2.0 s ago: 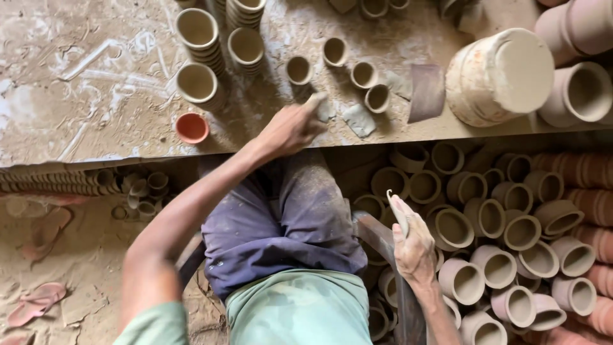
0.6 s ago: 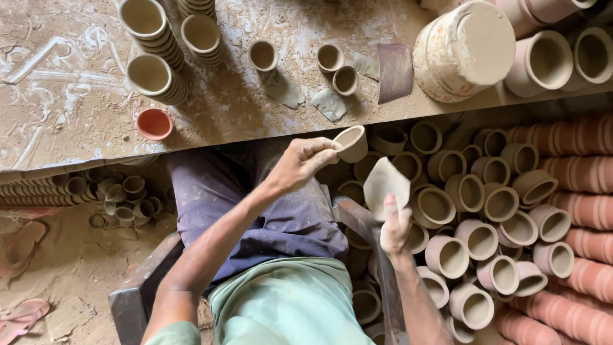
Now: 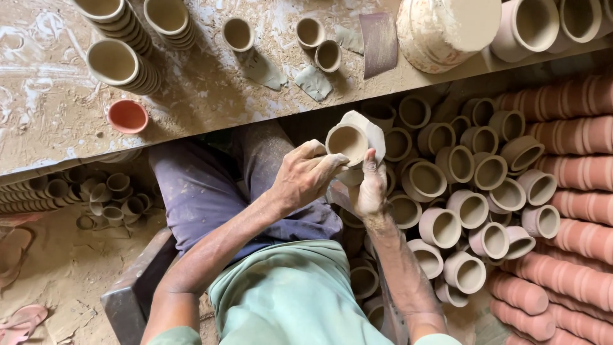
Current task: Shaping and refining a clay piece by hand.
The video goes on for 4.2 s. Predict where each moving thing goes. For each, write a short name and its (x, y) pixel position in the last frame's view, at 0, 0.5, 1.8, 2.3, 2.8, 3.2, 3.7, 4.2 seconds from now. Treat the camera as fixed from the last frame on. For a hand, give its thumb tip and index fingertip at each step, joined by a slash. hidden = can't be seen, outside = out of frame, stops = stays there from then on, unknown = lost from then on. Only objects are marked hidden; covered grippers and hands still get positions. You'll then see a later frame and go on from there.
small unfired clay cup: (347, 147) (344, 147) (338, 154) (346, 160) (345, 158) (338, 155) (338, 153) (334, 143)
pale gray sanding sheet: (366, 139) (362, 140) (356, 153) (360, 143) (366, 140) (363, 145) stops
left hand: (345, 168)/(344, 158) (335, 163)/(336, 137) (334, 176)/(336, 136) (346, 182)/(336, 135) (341, 179)/(338, 133) (346, 176)/(331, 126) (346, 175)/(329, 129) (344, 170)/(332, 120)
right hand: (375, 151)/(348, 139) (368, 152)/(347, 136) (376, 155)/(347, 143) (379, 157)/(350, 146) (372, 155)/(351, 146) (361, 171)/(343, 148) (352, 176)/(341, 154) (378, 151)/(357, 135)

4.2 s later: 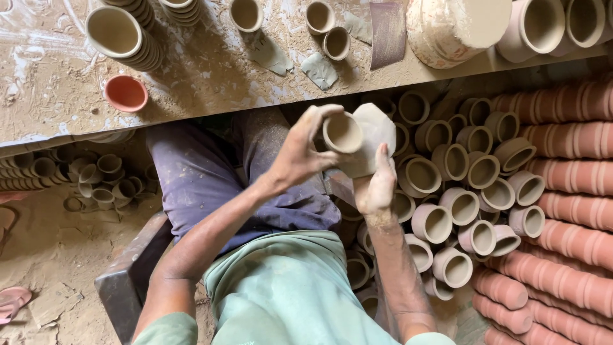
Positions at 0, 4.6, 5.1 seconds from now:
small unfired clay cup: (342, 133) (326, 138) (321, 136)
pale gray sanding sheet: (370, 139) (327, 112) (325, 110)
left hand: (350, 161)/(341, 109) (329, 160)/(328, 115) (329, 159)/(325, 114)

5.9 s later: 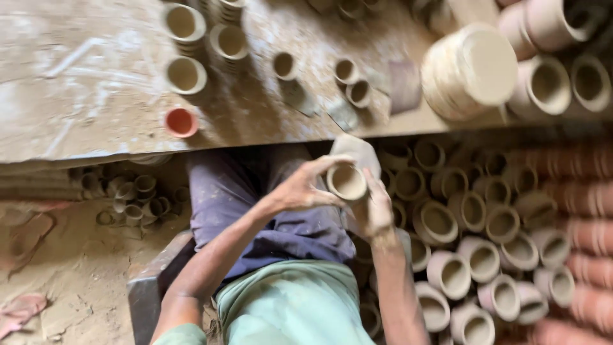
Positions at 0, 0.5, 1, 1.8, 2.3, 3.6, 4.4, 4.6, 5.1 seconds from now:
small unfired clay cup: (347, 181) (344, 167) (347, 171) (344, 174) (341, 168) (358, 200) (369, 189) (371, 192) (374, 196)
pale gray sanding sheet: (356, 158) (359, 155) (367, 163) (362, 176) (379, 194) (371, 203) (385, 187) (383, 190) (389, 204)
left hand: (344, 207)/(351, 156) (344, 187)/(350, 149) (348, 192)/(353, 150) (347, 195)/(354, 151) (342, 169)/(354, 167) (361, 188)/(356, 185) (373, 208)/(377, 177) (359, 205)/(379, 177) (376, 193)/(353, 197)
right hand: (368, 171)/(351, 167) (365, 164)/(350, 150) (378, 157)/(358, 148) (365, 139)/(354, 139) (374, 156)/(372, 158) (393, 169)/(372, 170) (379, 148)/(366, 158) (378, 152)/(369, 162) (402, 181)/(396, 163)

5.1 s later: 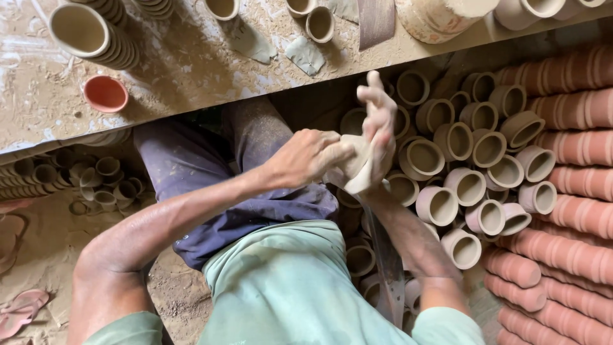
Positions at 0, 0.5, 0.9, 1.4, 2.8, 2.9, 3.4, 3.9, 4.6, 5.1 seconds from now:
small unfired clay cup: (351, 156) (349, 159) (356, 160) (351, 178) (358, 139) (344, 125) (305, 127) (316, 133) (360, 165) (350, 167)
pale gray sanding sheet: (362, 166) (366, 160) (372, 157) (364, 183) (386, 143) (385, 149) (375, 151) (368, 153) (374, 166) (371, 161)
left hand: (349, 154)/(330, 160) (334, 168)/(348, 138) (340, 179)/(361, 137) (353, 167)/(333, 196) (360, 155)/(356, 127) (335, 125)/(330, 123) (287, 104)/(313, 142) (294, 110)/(320, 143) (360, 177)/(356, 148) (342, 163)/(353, 139)
right hand: (372, 138)/(366, 116) (382, 115)/(356, 127) (371, 113)/(353, 126) (388, 120)/(366, 132) (393, 99)/(379, 112) (403, 106)/(391, 120) (397, 109)/(378, 123) (389, 110)/(370, 124) (399, 127)/(372, 130) (395, 116)/(371, 122)

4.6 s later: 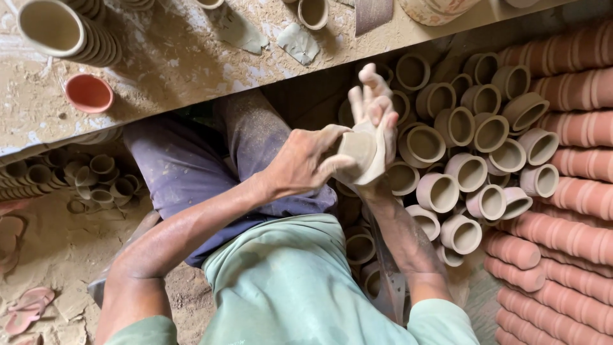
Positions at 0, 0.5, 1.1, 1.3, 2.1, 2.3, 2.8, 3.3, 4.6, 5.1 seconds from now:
small unfired clay cup: (354, 152) (344, 155) (317, 122) (308, 126) (320, 125) (329, 136) (296, 114) (333, 138) (354, 134) (365, 147)
pale gray sanding sheet: (369, 153) (366, 147) (375, 145) (372, 148) (361, 122) (369, 131) (372, 133) (362, 131) (367, 116) (381, 143)
left hand: (354, 165)/(351, 134) (336, 151)/(348, 124) (294, 102)/(328, 128) (286, 103)/(322, 133) (300, 117)/(329, 122) (308, 124)/(335, 128) (273, 100)/(307, 110) (328, 154)/(330, 119) (332, 155)/(359, 134) (363, 161)/(366, 132)
right hand: (396, 111)/(367, 115) (392, 99)/(366, 105) (398, 97)/(379, 112) (394, 100)/(374, 117) (385, 121)/(363, 98) (396, 146)/(373, 109) (376, 144)/(367, 122) (359, 145)/(354, 108) (379, 132)/(349, 113) (395, 163)/(391, 106)

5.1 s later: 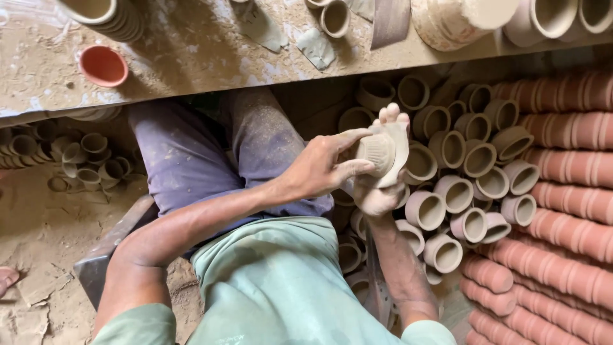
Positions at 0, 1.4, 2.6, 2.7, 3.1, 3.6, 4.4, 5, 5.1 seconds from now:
small unfired clay cup: (375, 153) (367, 157) (365, 146) (365, 145) (368, 140) (369, 147) (381, 142) (382, 161) (381, 159)
pale gray sanding sheet: (392, 151) (385, 149) (379, 145) (379, 143) (385, 140) (378, 135) (400, 141) (401, 158) (399, 155)
left hand: (374, 166)/(377, 139) (352, 178)/(365, 136) (360, 162)/(364, 124) (361, 161)/(365, 124) (365, 154)/(368, 118) (364, 170)/(363, 124) (363, 165)/(376, 122) (373, 173)/(379, 151) (371, 182)/(376, 136)
right hand: (404, 171)/(404, 118) (386, 168)/(381, 116) (393, 144)/(386, 100) (395, 146)/(389, 100) (394, 150)/(390, 107) (393, 157)/(389, 109) (402, 157)/(407, 112) (400, 190)/(411, 130) (404, 183)/(399, 131)

